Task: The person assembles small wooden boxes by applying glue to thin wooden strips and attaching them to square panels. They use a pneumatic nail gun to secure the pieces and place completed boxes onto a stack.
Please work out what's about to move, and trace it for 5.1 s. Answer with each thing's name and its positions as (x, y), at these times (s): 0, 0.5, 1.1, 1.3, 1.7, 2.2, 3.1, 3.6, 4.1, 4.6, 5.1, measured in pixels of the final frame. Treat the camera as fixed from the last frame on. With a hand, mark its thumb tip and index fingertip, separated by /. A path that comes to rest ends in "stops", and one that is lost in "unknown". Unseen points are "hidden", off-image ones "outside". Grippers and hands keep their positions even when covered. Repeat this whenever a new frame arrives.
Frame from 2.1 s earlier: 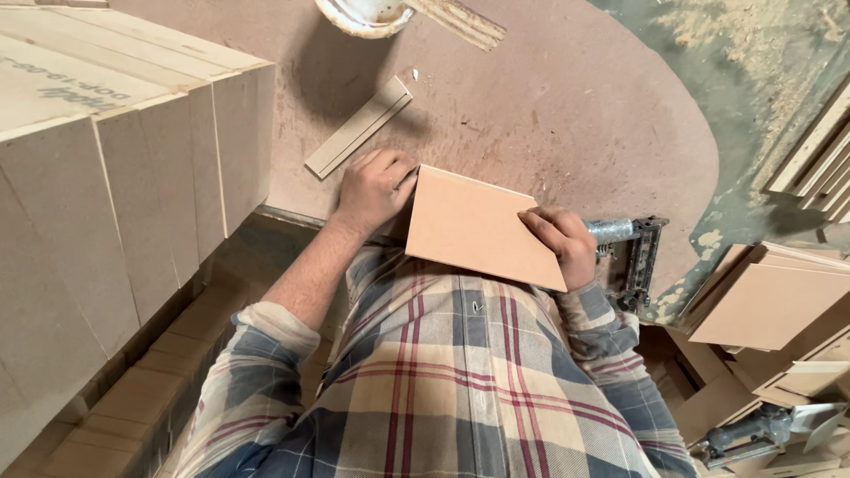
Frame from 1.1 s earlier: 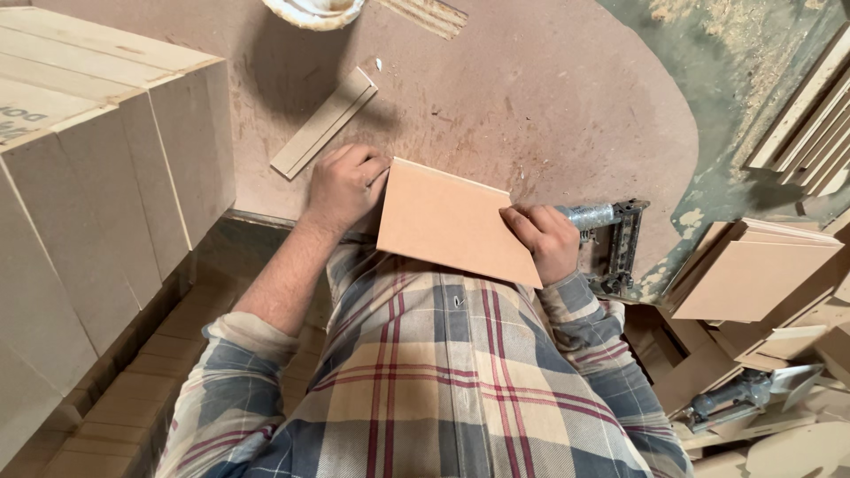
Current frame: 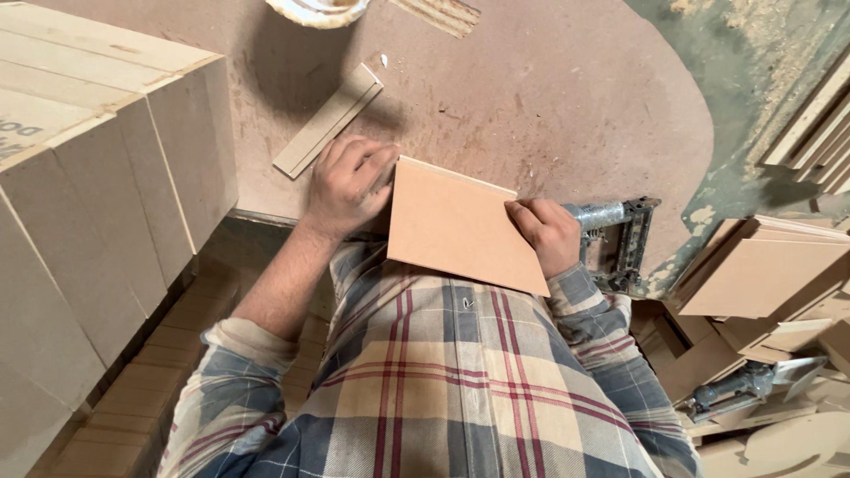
square wooden panel: (462, 226) (456, 223) (382, 237) (382, 237) (368, 212) (388, 219) (271, 396) (318, 335) (375, 288) (292, 308) (302, 296)
grooved wooden strip: (328, 121) (328, 121) (286, 123) (274, 133) (305, 125) (278, 131) (278, 367) (379, 315) (472, 358) (320, 381) (328, 365)
grooved wooden strip: (458, 174) (453, 175) (375, 250) (375, 250) (347, 221) (360, 221) (342, 287) (330, 330) (363, 279) hidden hidden
pneumatic nail gun: (615, 236) (615, 236) (582, 326) (514, 367) stops
left hand: (390, 173)/(393, 149) (390, 177)/(398, 173) (294, 151)/(269, 127) (291, 154)/(263, 133) (307, 147)/(291, 109) (301, 154)/(284, 121) (289, 305)/(325, 297) (298, 279)/(307, 241) (333, 224)/(339, 215) (330, 224)/(339, 219) (333, 224)/(340, 222)
right hand: (510, 222)/(509, 202) (511, 219)/(511, 203) (546, 258)/(594, 252) (518, 250)/(530, 239) (394, 236)/(392, 198) (399, 247)/(403, 212) (354, 324)/(324, 319) (432, 311)/(438, 308) (480, 329)/(498, 309) (319, 316)/(288, 268) (324, 305)/(303, 260)

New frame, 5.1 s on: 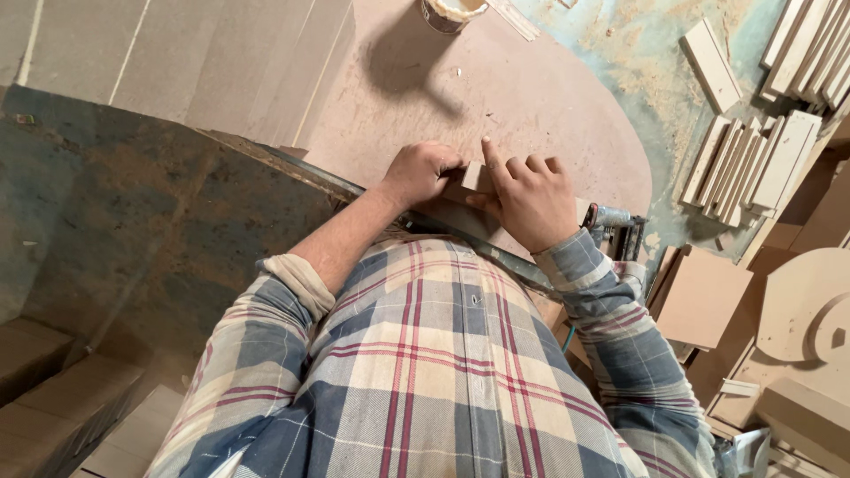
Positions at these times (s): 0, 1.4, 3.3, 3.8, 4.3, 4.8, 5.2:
square wooden panel: (454, 194) (485, 192) (552, 191) stops
grooved wooden strip: (525, 193) (498, 181) (594, 191) stops
grooved wooden strip: hidden (469, 197) (534, 183) stops
wooden side strip: hidden hidden (803, 78) (797, 63) (720, 195) (645, 196) (580, 228)
left hand: (453, 170)/(461, 167) (434, 162)/(434, 156) (496, 117)/(503, 105) unknown
right hand: (471, 202)/(489, 139) (649, 196)/(653, 175) (783, 107)/(786, 102) (765, 102)/(777, 98) (745, 179)/(733, 161) (627, 217)/(620, 210) (562, 224)/(567, 225)

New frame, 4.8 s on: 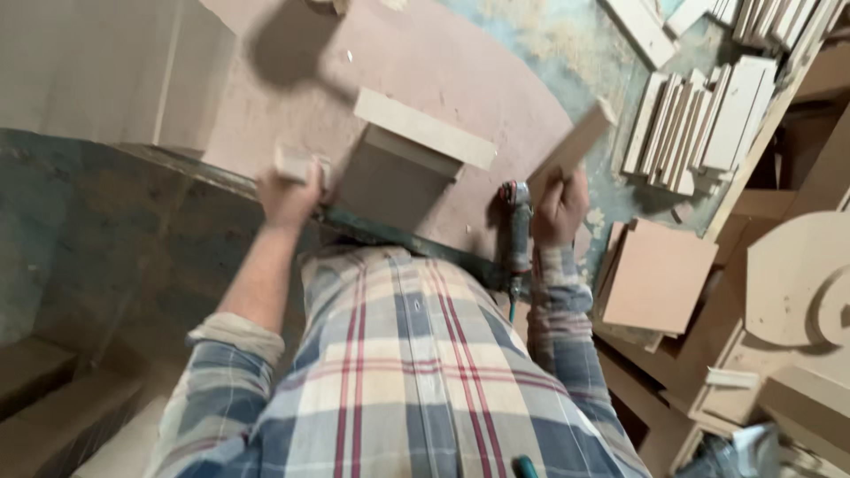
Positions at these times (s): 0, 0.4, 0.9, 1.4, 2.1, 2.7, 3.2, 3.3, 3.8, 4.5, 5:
square wooden panel: (414, 147) (414, 147) (417, 159) (417, 160) (419, 162) (420, 165) (422, 161) (423, 163) hidden hidden hidden
grooved wooden strip: (425, 129) (425, 129) (428, 144) (431, 145) (429, 145) (434, 146) (432, 145) (435, 147) (434, 152) (434, 144) (436, 143)
wooden side strip: (301, 166) (309, 169) (334, 120) (354, 118) (370, 126) (374, 130) (361, 127) stops
wooden side strip: (571, 149) (512, 192) (503, 186) (509, 184) (510, 179) (515, 181) (502, 183) (505, 186) (504, 193) (506, 182) (505, 183)
left hand: (311, 158)/(302, 151) (327, 160)/(323, 139) (353, 126)/(355, 107) (365, 124)/(367, 110) (376, 140)/(372, 123) (378, 145)/(372, 119) (367, 154)/(370, 122) (367, 155)/(368, 123) (371, 156)/(372, 127) (366, 154)/(368, 125) (364, 152)/(368, 125)
right hand: (555, 173)/(549, 168) (493, 190)/(500, 190) (467, 186)/(476, 180) (466, 187)/(471, 185) (466, 185)/(473, 192) (468, 188)/(472, 193) (464, 194)/(468, 195) (464, 195)/(467, 194) (466, 198)/(468, 196) (466, 188)/(474, 166) (465, 186)/(473, 165)

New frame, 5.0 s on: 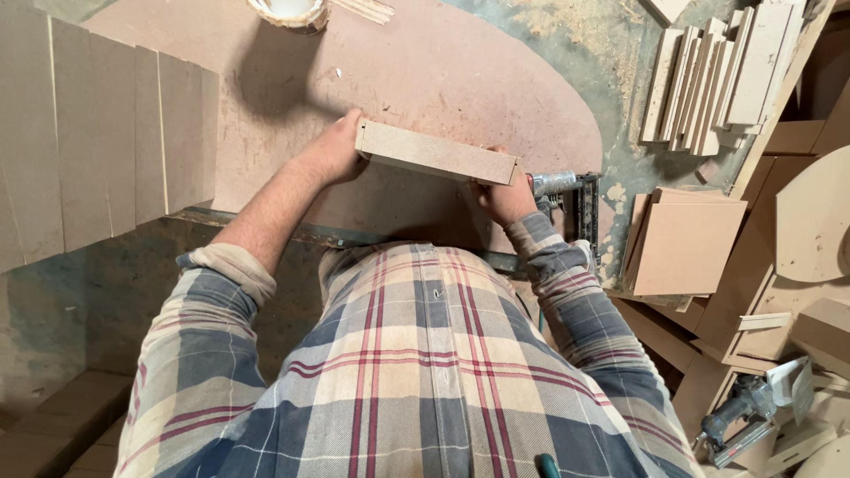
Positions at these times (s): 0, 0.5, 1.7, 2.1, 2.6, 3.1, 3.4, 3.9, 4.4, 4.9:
grooved wooden strip: (437, 151) (440, 144) (453, 130) (446, 129) (446, 130) (439, 128) (439, 132) (440, 128) (441, 130) (447, 125)
grooved wooden strip: hidden hidden (415, 160) (411, 143) (410, 140) (408, 142) (407, 143) (405, 146) (400, 142) (400, 132)
wooden side strip: (514, 170) (518, 168) (443, 214) (437, 211) hidden hidden hidden hidden hidden hidden
pneumatic nail gun: (570, 206) (570, 206) (570, 206) (570, 206) (570, 206) (531, 194) (514, 246) (508, 260) (499, 260) (490, 256)
left hand: (363, 158)/(362, 129) (379, 159)/(366, 124) (423, 214)/(435, 199) (423, 205)/(433, 198) (413, 210)/(421, 203) (418, 211)/(419, 204) (419, 213)/(421, 206) (421, 207)/(418, 207) (424, 208)/(421, 206) (427, 204)/(434, 196)
right hand: (472, 179)/(478, 156) (477, 186)/(483, 158) (453, 216)/(452, 189) (449, 209)/(451, 187) (463, 211)/(483, 182) (515, 219)/(549, 188) (520, 230)/(519, 250) (529, 259)/(525, 287) (520, 254)/(517, 276) (509, 250)/(508, 272)

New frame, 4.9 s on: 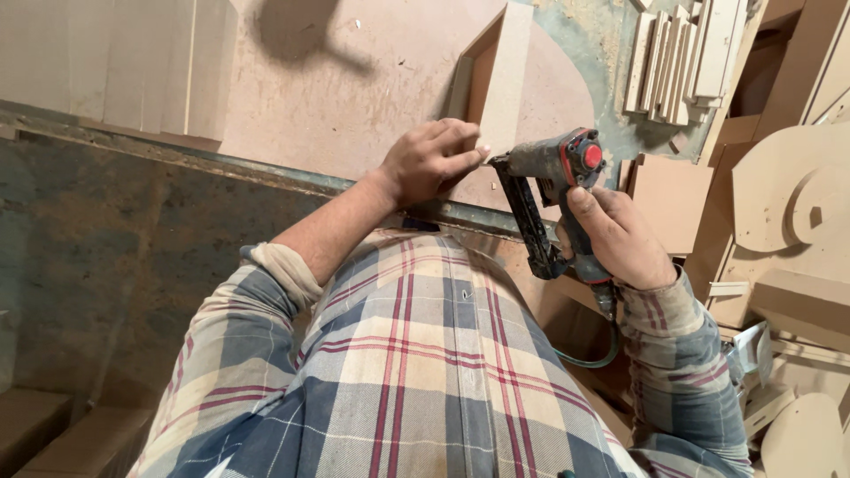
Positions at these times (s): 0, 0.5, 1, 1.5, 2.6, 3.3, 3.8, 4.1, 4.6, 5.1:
square wooden panel: (481, 82) (482, 84) (476, 82) (466, 77) (468, 109) (476, 95) (475, 89) (474, 81) (468, 80) (466, 81)
grooved wooden strip: (506, 82) (507, 84) (502, 80) (491, 76) (501, 100) (501, 95) (499, 92) stops
pneumatic nail gun: (554, 197) (554, 193) (545, 191) (580, 155) (588, 181) (572, 167) (548, 204) (582, 208) (563, 202) (562, 203)
left hand: (479, 160)/(486, 152) (470, 159)/(491, 130) (469, 158)/(486, 123) (467, 168)/(464, 146) (429, 160)/(431, 138) (479, 177)/(473, 164) (479, 171)/(473, 160) stops
right hand: (573, 189)/(561, 220) (576, 188)/(563, 217) (572, 186)/(560, 212) (559, 164)/(585, 155) (489, 177)/(492, 165) (537, 185)/(586, 158) (554, 190)/(548, 214) (599, 202)/(584, 234) (575, 199)/(572, 232) (575, 202)/(575, 230)

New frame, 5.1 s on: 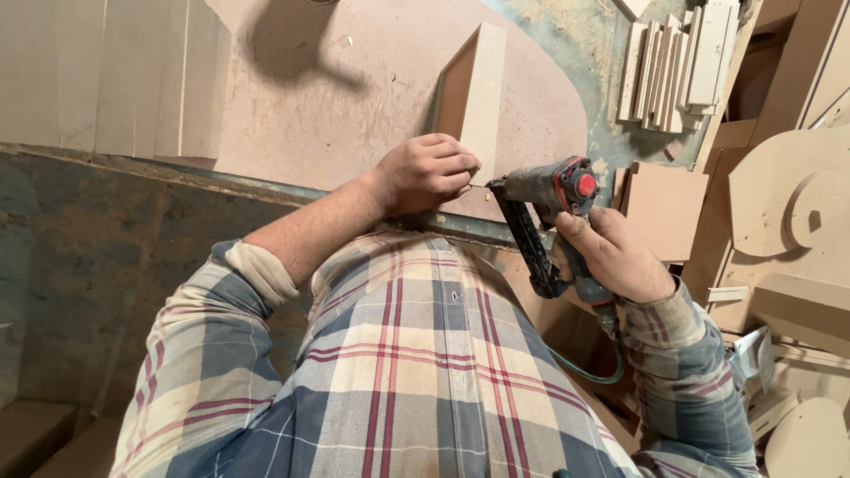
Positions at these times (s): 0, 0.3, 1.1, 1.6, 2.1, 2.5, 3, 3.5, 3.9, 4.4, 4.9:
square wooden panel: (456, 96) (461, 94) (465, 95) (465, 91) (463, 91) (465, 78) (490, 143) (450, 80) (447, 71) stops
grooved wooden strip: (483, 104) (490, 102) (493, 98) (495, 96) (493, 100) (490, 100) (510, 125) (471, 77) (469, 72) (469, 73) (475, 75)
pneumatic nail gun: (550, 216) (548, 215) (539, 209) (538, 207) (558, 213) (558, 174) (562, 191) (562, 191) (562, 191) (562, 191) (536, 192)
left hand: (469, 181)/(463, 178) (463, 180)/(467, 174) (464, 187)/(474, 167) (462, 187)/(481, 127) (459, 185)/(481, 133) (490, 178)/(464, 97) (463, 129)/(502, 106) (446, 164)/(455, 109) (452, 160)/(456, 126) (457, 162)/(460, 151) (467, 157)/(458, 158)
right hand: (563, 217)/(563, 244) (564, 213)/(556, 236) (552, 203)/(550, 221) (551, 201)/(546, 219) (574, 206)/(568, 228) (540, 186)/(573, 179) (510, 179)/(539, 141) (479, 159)/(491, 138) (475, 161)/(482, 138) (479, 164)/(484, 142) (508, 211)/(545, 182)

